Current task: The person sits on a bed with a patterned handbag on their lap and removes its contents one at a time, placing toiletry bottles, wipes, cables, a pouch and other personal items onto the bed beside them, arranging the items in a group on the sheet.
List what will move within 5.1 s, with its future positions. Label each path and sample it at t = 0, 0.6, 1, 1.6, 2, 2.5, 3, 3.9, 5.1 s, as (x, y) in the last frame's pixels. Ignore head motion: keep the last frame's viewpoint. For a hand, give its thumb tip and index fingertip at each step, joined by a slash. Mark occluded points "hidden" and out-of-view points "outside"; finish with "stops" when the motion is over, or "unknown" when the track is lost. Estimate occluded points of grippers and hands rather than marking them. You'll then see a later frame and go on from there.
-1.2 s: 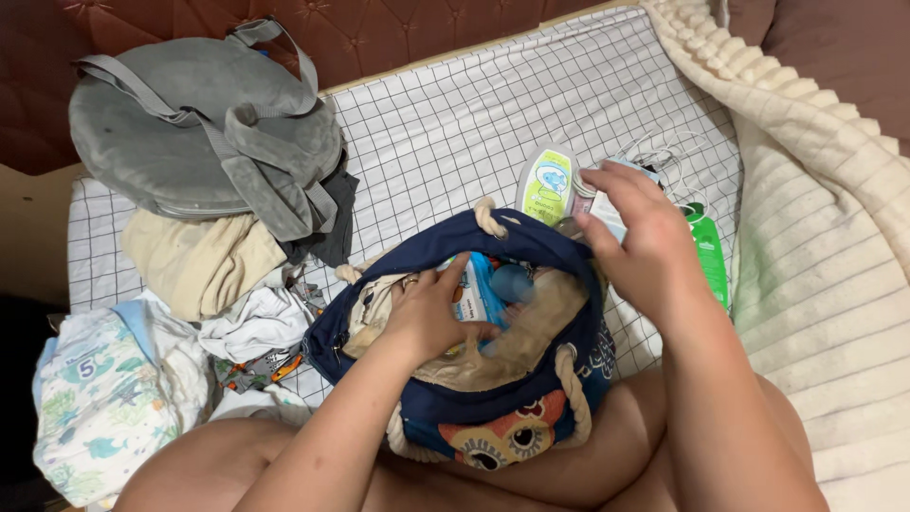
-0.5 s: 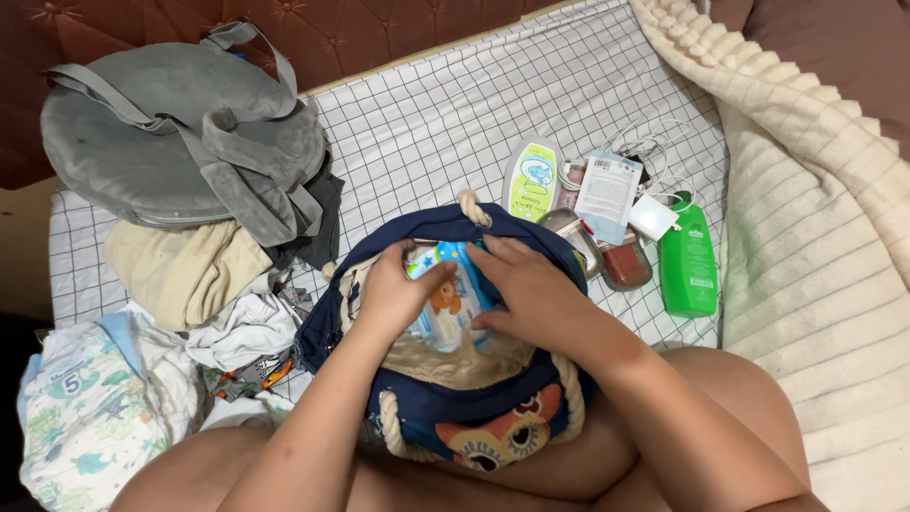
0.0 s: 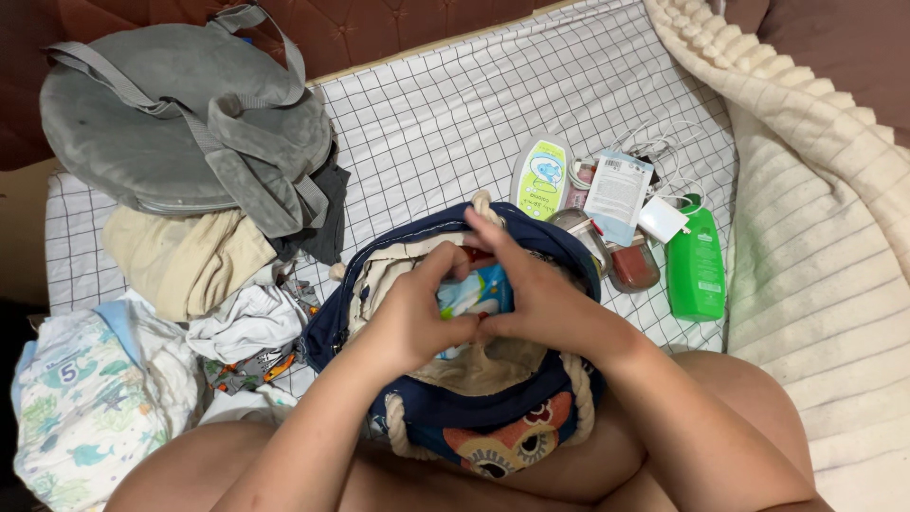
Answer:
blue baby wipes pack: (471, 294) (470, 255) (573, 166) (601, 193) (658, 221) stops
gray-blue wallet with doll keychain: hidden hidden hidden hidden hidden (480, 355) (453, 265) (683, 106) (599, 187)
left hand: (474, 324)/(455, 283) (424, 269)/(410, 200) (441, 262)/(448, 251) (477, 343)/(481, 318) (475, 366)/(499, 328) (466, 366)/(488, 327) (447, 290)/(431, 252) (455, 317)/(459, 300) (422, 307)/(416, 276)
right hand: (478, 339)/(468, 212) (479, 304)/(480, 242) (552, 226)/(576, 167) (607, 203)/(642, 183) (576, 205)/(590, 171) (476, 348)/(470, 276) (514, 252)/(523, 197) (632, 175)/(677, 121) (452, 341)/(434, 303)

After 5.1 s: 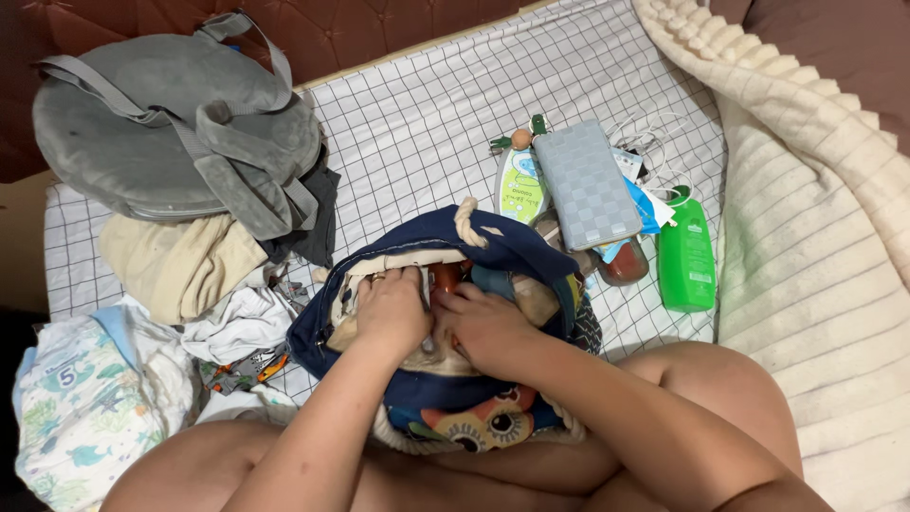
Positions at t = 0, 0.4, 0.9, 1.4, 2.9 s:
red spray bottle with white label: (424, 296) (417, 291) (446, 301) (489, 223) (492, 201)
left hand: (420, 307)/(413, 277) (433, 298)/(397, 268) (445, 278)/(434, 274) (387, 242)/(396, 218) (450, 312)/(451, 285)
right hand: (449, 341)/(430, 303) (462, 349)/(438, 296) (428, 355)/(439, 249) (482, 285)/(492, 214) (509, 238)/(509, 210)

